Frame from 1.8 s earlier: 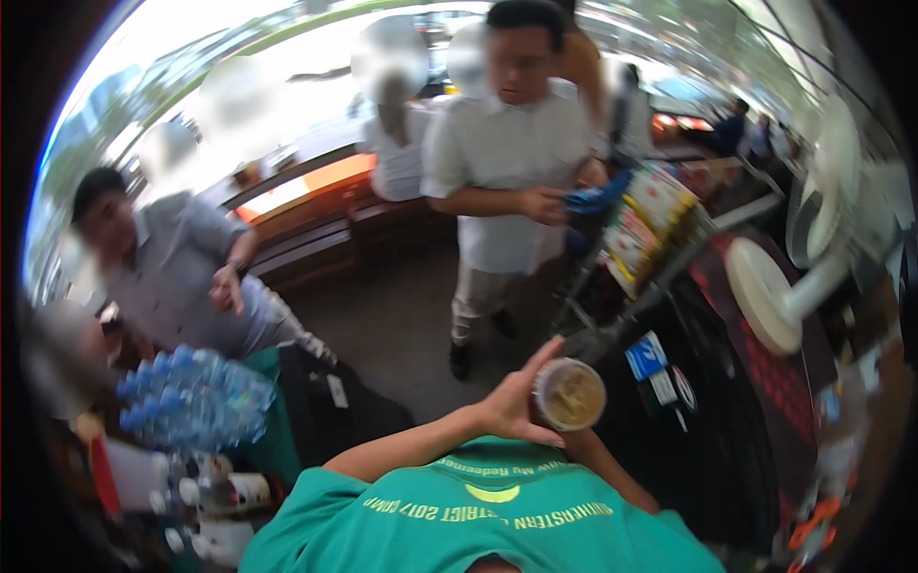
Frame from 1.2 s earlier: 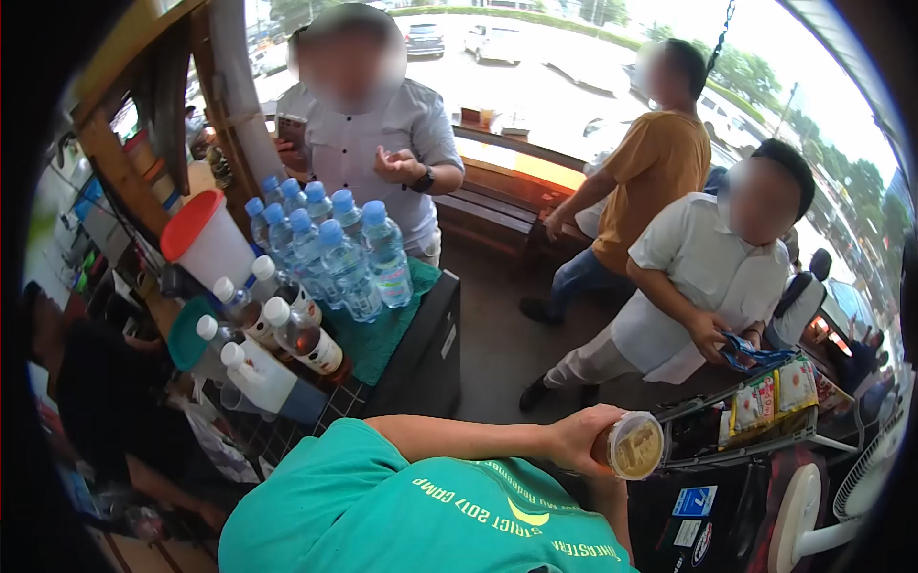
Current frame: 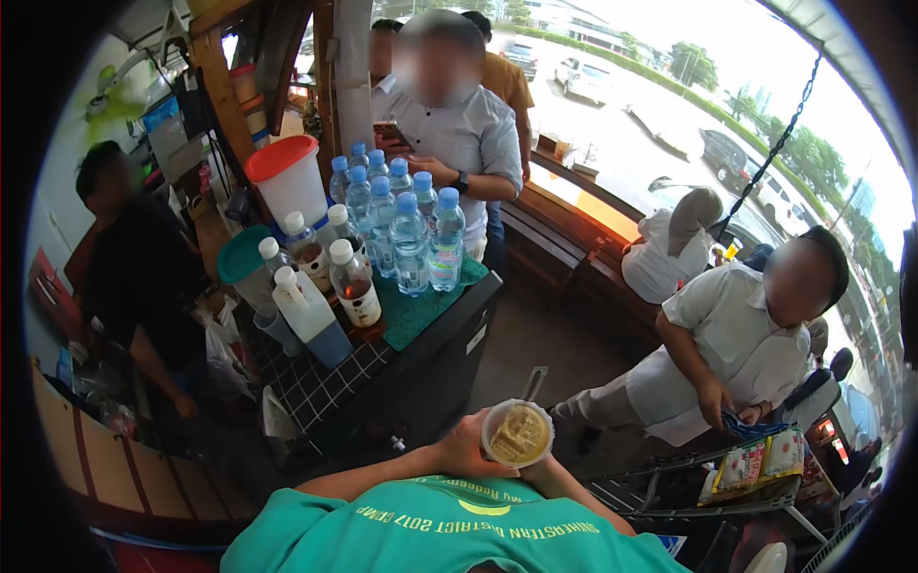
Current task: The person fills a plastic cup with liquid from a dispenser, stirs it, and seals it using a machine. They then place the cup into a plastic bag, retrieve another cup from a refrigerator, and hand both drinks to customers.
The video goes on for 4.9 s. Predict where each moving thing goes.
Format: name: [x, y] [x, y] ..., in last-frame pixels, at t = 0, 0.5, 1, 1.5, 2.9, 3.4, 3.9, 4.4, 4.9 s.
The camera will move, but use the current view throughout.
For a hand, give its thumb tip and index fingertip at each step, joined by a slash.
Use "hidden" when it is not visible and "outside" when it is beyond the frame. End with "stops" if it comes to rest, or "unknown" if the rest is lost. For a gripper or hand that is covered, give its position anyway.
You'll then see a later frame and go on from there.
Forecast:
sealed plastic cup of iced tea: [518, 434] [526, 436] [534, 434] [534, 436] [565, 423] [614, 393] [640, 362] [670, 297] [679, 220]
wrapped drinking straw: [535, 385] [539, 385] [551, 383] [553, 386] [593, 383] [660, 359] [675, 324] [694, 261] [707, 191]
left hand: [514, 471]/[518, 411] [511, 474]/[522, 412] [414, 368]/[426, 410] [456, 400]/[486, 353] [562, 459]/[586, 405] [605, 421]/[638, 380] [642, 382]/[668, 345] [672, 303]/[685, 281] [676, 200]/[700, 210]
right hand: [517, 416]/[503, 415] [522, 419]/[507, 417] [530, 416]/[505, 422] [527, 414]/[501, 423] [571, 411]/[553, 399] [622, 396]/[602, 383] [646, 371]/[632, 358] [671, 318]/[658, 303] [679, 253]/[671, 245]

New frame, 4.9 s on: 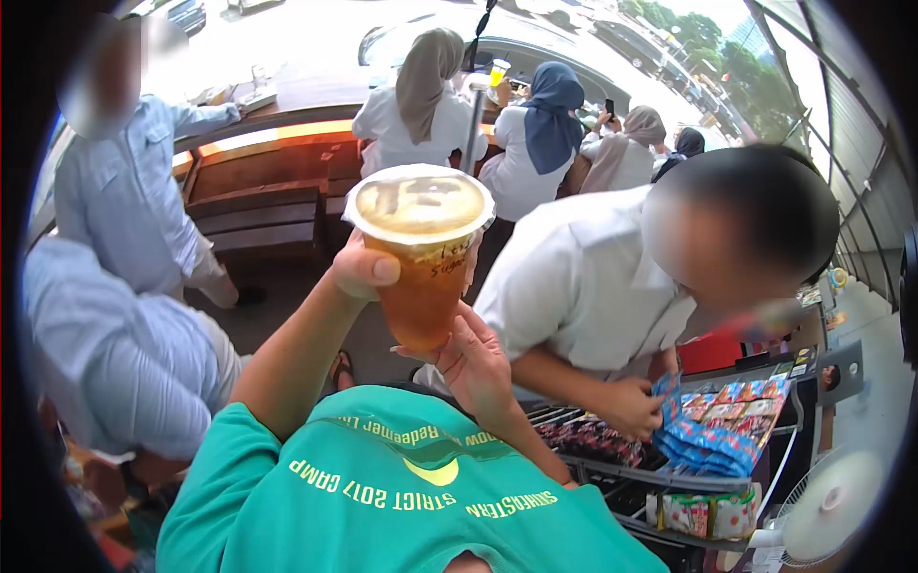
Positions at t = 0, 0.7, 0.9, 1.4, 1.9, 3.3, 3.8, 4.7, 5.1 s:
sealed plastic cup of iced tea: [420, 255] [522, 78] [562, 90] [655, 125] [721, 169] [753, 216] [733, 189] [698, 151] [676, 141]
wrapped drinking straw: [473, 136] [557, 55] [593, 70] [676, 108] [732, 151] [764, 197] [744, 184] [696, 141] [674, 132]
left hand: [382, 271]/[469, 199] [511, 87]/[551, 109] [555, 98]/[583, 120] [656, 135]/[669, 144] [720, 175]/[726, 179] [754, 204]/[756, 202] [735, 185]/[734, 184] [695, 149]/[689, 142] [673, 139]/[668, 133]
right hand: [458, 317]/[430, 289] [467, 179]/[462, 170] [503, 158]/[497, 154] [609, 168]/[612, 171] [699, 174]/[715, 180] [744, 220]/[745, 216] [725, 191]/[724, 185] [701, 164]/[697, 157] [712, 198]/[711, 198]

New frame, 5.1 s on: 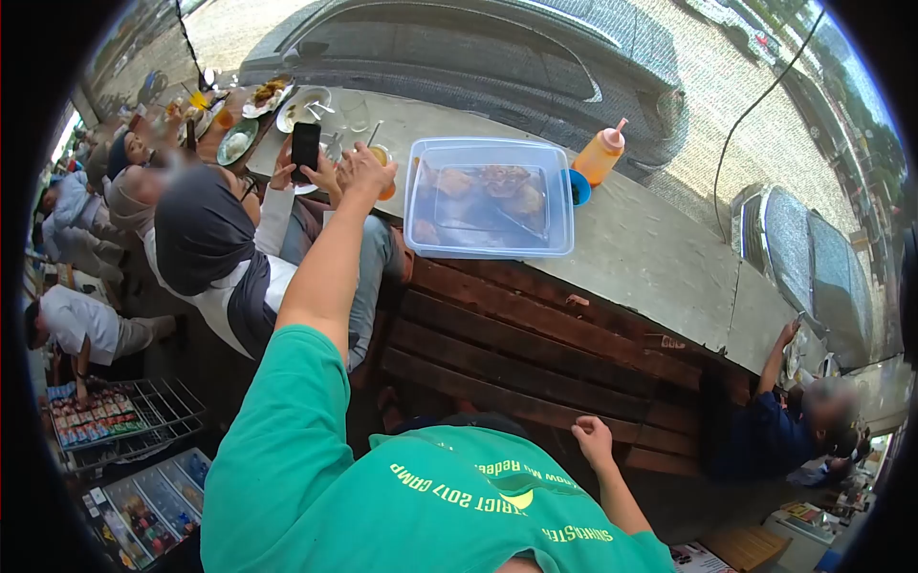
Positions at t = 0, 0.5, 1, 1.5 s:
wrapped drinking straw: [373, 136] [388, 130] [392, 130] [368, 140]
left hand: [394, 161]/[358, 144] [403, 153]/[374, 139] [406, 153]/[378, 132] [409, 213]/[391, 168]
right hand: [573, 424]/[579, 418] [585, 498]/[585, 499] [571, 496]/[572, 495] [588, 415]/[588, 412]

